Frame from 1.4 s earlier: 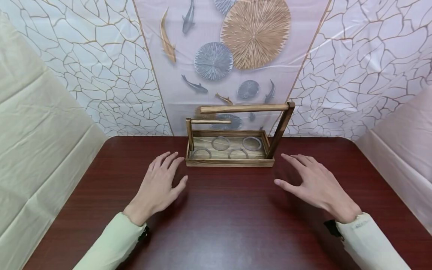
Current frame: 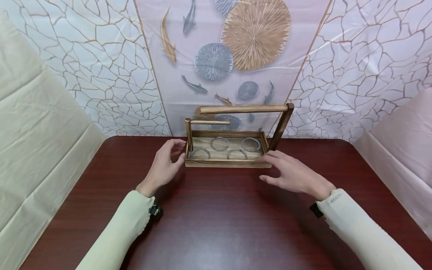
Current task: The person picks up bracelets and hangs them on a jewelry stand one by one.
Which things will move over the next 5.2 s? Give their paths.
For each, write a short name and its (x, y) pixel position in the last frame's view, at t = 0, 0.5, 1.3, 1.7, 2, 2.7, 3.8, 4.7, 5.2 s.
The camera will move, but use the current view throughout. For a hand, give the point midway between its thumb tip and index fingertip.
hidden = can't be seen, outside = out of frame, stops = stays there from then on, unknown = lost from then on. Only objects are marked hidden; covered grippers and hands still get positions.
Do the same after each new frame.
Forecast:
left hand: (190, 148) (190, 140) (192, 131) (193, 128) (197, 129) stops
right hand: (262, 168) (254, 165) (243, 159) (237, 157) (232, 156) (220, 151) (203, 156) stops

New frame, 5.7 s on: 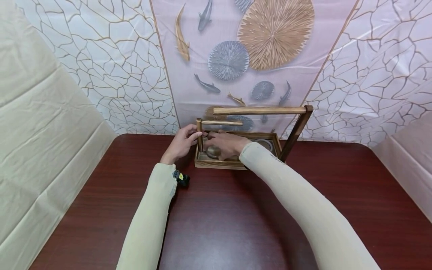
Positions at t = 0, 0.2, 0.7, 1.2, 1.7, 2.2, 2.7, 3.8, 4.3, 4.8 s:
pale translucent bangle bracelet: (213, 152) (215, 152) (219, 152) (222, 151) (226, 150) (230, 150) (234, 146) (242, 140) (242, 135) (238, 132)
right hand: (216, 154) (218, 154) (222, 151) (223, 152) (226, 153) (230, 153) (235, 151) (242, 142) (243, 137) (240, 134)

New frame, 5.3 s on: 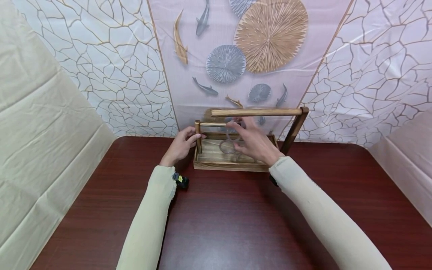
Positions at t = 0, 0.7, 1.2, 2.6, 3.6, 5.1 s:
pale translucent bangle bracelet: (233, 132) (226, 132) (222, 133) (211, 132) (209, 129) (209, 129)
right hand: (235, 134) (228, 134) (223, 135) (212, 133) (214, 133) (229, 146)

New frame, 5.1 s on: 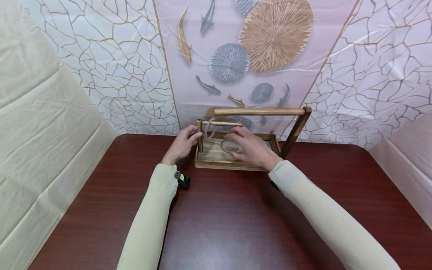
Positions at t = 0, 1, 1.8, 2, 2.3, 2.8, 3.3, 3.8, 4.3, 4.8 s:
right hand: (231, 145) (227, 148) (226, 149) (226, 150) (226, 150) (226, 153) (226, 154) (227, 151) (230, 150) (233, 148)

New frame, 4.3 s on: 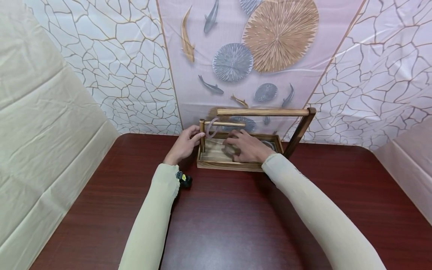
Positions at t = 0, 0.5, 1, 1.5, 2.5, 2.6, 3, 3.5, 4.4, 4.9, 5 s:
pale translucent bangle bracelet: (232, 149) (235, 149) (237, 149) (240, 148) (245, 145) (246, 145) (248, 142) (248, 139) (242, 134) (237, 131) (235, 131)
right hand: (232, 150) (236, 149) (236, 149) (240, 150) (244, 149) (244, 148) (246, 146) (246, 142) (241, 135) (235, 133) (235, 133)

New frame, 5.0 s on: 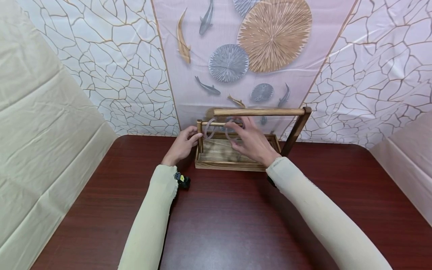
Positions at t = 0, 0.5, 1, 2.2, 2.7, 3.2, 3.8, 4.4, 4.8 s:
left hand: (206, 134) (206, 134) (206, 134) (206, 134) (206, 134) (206, 132) (196, 128) (210, 142) (231, 156)
right hand: (232, 133) (229, 133) (227, 133) (229, 132) (237, 132) (248, 139) (263, 144) (278, 149) (291, 148)

